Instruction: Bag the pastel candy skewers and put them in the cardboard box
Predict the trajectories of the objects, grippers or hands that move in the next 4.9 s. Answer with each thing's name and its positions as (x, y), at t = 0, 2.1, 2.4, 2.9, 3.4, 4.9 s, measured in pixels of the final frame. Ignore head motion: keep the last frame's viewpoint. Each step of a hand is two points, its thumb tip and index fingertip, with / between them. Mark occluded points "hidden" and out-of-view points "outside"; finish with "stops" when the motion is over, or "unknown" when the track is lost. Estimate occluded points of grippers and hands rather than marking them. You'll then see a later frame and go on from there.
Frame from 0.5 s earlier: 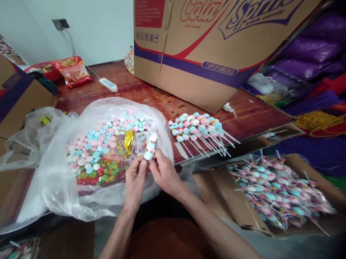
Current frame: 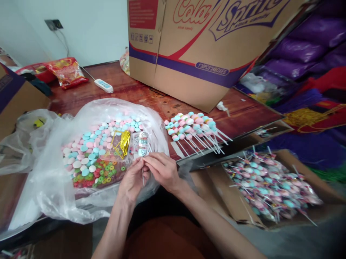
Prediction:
clear printed candy bag: hidden (151, 157) (151, 155) (153, 155) (157, 149) (149, 152)
left hand: (145, 160)/(142, 160) (147, 155)/(148, 153) (142, 155)/(146, 155) (153, 151)/(148, 153) (153, 149)/(148, 153) (145, 145)/(142, 148)
right hand: (150, 162)/(143, 161) (155, 159)/(154, 156) (152, 155)/(152, 159) (165, 153)/(172, 165) (171, 145)/(176, 159) (199, 157)/(196, 161)

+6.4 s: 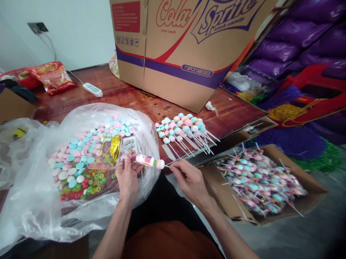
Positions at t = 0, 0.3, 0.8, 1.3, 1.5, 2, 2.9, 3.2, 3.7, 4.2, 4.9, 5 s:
clear printed candy bag: (133, 158) (132, 158) (133, 156) (135, 155) (133, 153) (130, 154) (128, 157) (128, 158) (126, 160) (124, 157) stops
pink, white and green candy skewer: (151, 162) (148, 163) (145, 161) (145, 160) (141, 158) (141, 162) (142, 167) (142, 167) (141, 170) (141, 167) (139, 164) (138, 164)
left hand: (128, 154)/(132, 156) (127, 154)/(130, 156) (141, 156)/(140, 155) (140, 156)/(141, 156) (141, 157)/(142, 157) (130, 152)/(133, 154) (129, 152)/(132, 159) (128, 152)/(131, 160) (127, 153)/(131, 159) (126, 154)/(130, 156) stops
right hand: (174, 167)/(171, 172) (170, 168)/(168, 174) (166, 170)/(162, 174) (162, 171)/(159, 176) (157, 171)/(154, 174) (157, 171)/(155, 178) (160, 176)/(155, 178) (161, 175)/(154, 176) (160, 178)/(154, 179) (157, 174)/(153, 178) (156, 177)/(150, 175) (155, 178)/(149, 176)

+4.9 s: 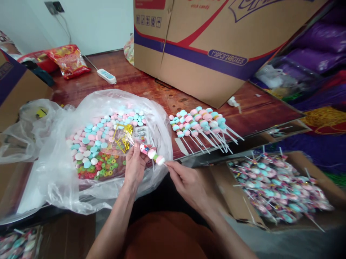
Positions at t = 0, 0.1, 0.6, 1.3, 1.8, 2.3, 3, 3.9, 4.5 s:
clear printed candy bag: (137, 145) (138, 144) (140, 147) (143, 147) (146, 145) (142, 146) (142, 146) (146, 146) (141, 147)
left hand: (139, 141)/(143, 144) (139, 142)/(144, 145) (138, 145)/(144, 145) (144, 142)/(149, 146) (154, 147)/(157, 151) (138, 137)/(145, 141) (135, 138)/(145, 140) (150, 146)/(156, 149) (137, 138)/(144, 143)
right hand: (170, 168)/(163, 166) (169, 169)/(162, 166) (164, 172)/(159, 169) (163, 169)/(157, 167) (161, 167)/(154, 163) (166, 168)/(158, 166) (162, 169)/(156, 171) (160, 163)/(155, 166) (160, 167)/(155, 170)

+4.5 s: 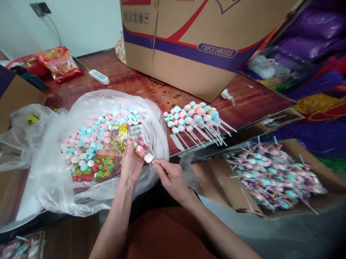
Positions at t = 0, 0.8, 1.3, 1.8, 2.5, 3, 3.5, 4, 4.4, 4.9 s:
clear printed candy bag: (136, 146) (141, 146) (138, 143) (136, 141) (113, 143) (80, 150) (90, 147) (113, 140) (128, 137) (137, 137)
pink, white and green candy skewer: (142, 151) (143, 149) (139, 144) (136, 142) (113, 144) (80, 151) (90, 148) (114, 141) (128, 138) (137, 138)
gold twist tie: hidden hidden hidden hidden hidden hidden (107, 131) (115, 155) (128, 152) (135, 154)
left hand: (131, 138)/(138, 141) (142, 142)/(148, 145) (142, 143)/(147, 145) (147, 151)/(152, 154) (129, 153)/(135, 157) (88, 162)/(93, 168) (94, 158)/(96, 162) (115, 155)/(115, 156) (124, 151)/(126, 155) (134, 151)/(132, 157)
right hand: (156, 164)/(151, 167) (153, 160)/(149, 163) (151, 164)/(153, 174) (148, 157)/(147, 166) (131, 152)/(135, 165) (117, 141)/(118, 144) (111, 131)/(109, 134) (120, 155)/(120, 160) (132, 153)/(133, 156) (138, 151)/(141, 155)

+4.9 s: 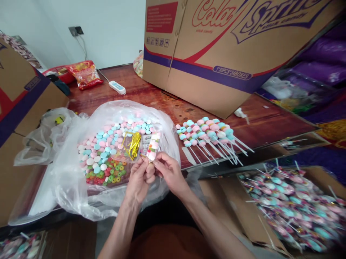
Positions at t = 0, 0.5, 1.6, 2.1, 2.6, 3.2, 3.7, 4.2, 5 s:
clear printed candy bag: (153, 147) (165, 149) hidden (288, 165) hidden hidden hidden hidden hidden
pink, white and green candy skewer: (153, 147) (165, 150) hidden (288, 165) hidden hidden hidden hidden hidden
gold twist tie: (150, 163) (157, 165) (176, 168) hidden hidden hidden hidden hidden hidden
clear printed candy bag: hidden hidden hidden hidden hidden (156, 158) (163, 159) (164, 159) (163, 156)
left hand: (151, 160)/(146, 166) (161, 166)/(159, 162) (167, 163)/(171, 172) unknown
right hand: (154, 160)/(155, 165) (161, 163)/(161, 165) (184, 166)/(180, 171) (294, 182)/(279, 185) unknown

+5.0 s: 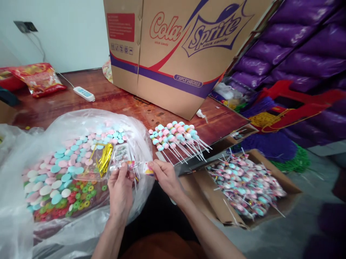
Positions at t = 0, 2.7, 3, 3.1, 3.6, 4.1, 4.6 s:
clear printed candy bag: (132, 168) hidden (116, 173) (115, 173) (116, 172) stops
pink and blue candy skewer: hidden (135, 184) (132, 182) (132, 182) (128, 180) (122, 175) (118, 172)
right hand: (151, 160)/(157, 175) (160, 193)/(153, 193) (154, 192)/(146, 194) (153, 193)/(146, 195) (150, 190)/(144, 194) (142, 187)/(137, 191) (135, 192)/(135, 199)

